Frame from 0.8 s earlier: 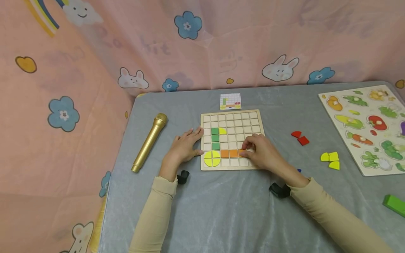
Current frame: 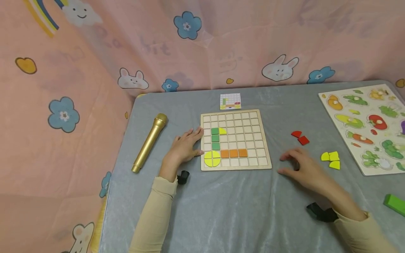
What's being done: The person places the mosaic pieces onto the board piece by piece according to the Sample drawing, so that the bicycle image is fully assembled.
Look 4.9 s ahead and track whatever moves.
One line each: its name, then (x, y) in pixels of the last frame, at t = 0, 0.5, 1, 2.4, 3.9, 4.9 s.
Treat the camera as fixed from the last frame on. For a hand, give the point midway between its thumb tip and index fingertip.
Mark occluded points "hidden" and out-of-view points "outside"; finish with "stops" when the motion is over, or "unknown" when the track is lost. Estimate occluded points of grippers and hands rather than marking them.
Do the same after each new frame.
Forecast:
blue semicircle tile: (299, 171) (299, 172) (272, 159) (234, 160) stops
yellow quarter-circle tile: (325, 157) (325, 157) (325, 157) (325, 157) (301, 160) (252, 153)
right hand: (282, 166) (299, 172) (269, 162) (246, 156) (301, 153) (256, 151)

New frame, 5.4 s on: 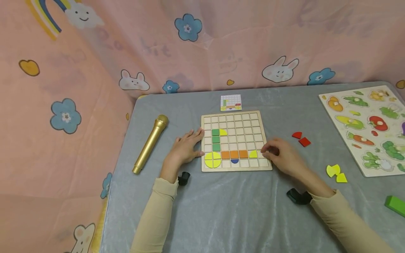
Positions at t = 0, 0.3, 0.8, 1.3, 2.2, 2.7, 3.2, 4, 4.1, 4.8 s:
yellow quarter-circle tile: (330, 171) (330, 171) (330, 171) (331, 173) (285, 152) (264, 152) stops
right hand: (267, 154) (294, 158) (328, 162) (330, 164) (286, 152) (269, 152) (264, 152) (296, 164) (306, 166) (343, 173)

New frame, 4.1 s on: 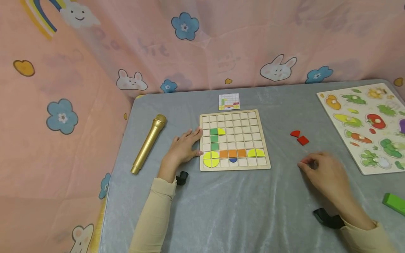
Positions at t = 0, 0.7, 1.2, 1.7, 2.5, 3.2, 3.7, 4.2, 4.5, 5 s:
yellow quarter-circle tile: (336, 170) (336, 171) (323, 167) (281, 159) (252, 161) stops
yellow quarter-circle tile: (342, 179) (342, 179) (342, 179) (342, 179) (342, 179) hidden hidden hidden (309, 160) (270, 159)
right hand: (304, 165) (341, 172) (325, 167) (281, 159) (260, 157) (306, 162) unknown

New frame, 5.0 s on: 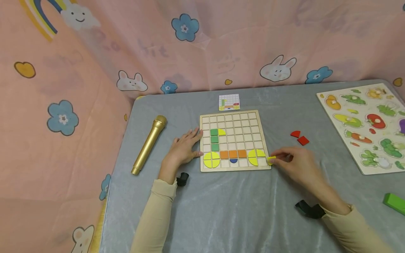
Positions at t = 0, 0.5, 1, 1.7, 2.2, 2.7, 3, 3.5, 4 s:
yellow quarter-circle tile: (271, 159) (261, 161) stops
red square tile: (303, 141) (303, 141) (303, 141) (290, 145) (265, 143) (259, 143) stops
right hand: (275, 159) (267, 158) (296, 138) (295, 145) (272, 141) (263, 141) (264, 143) (292, 134) (303, 132)

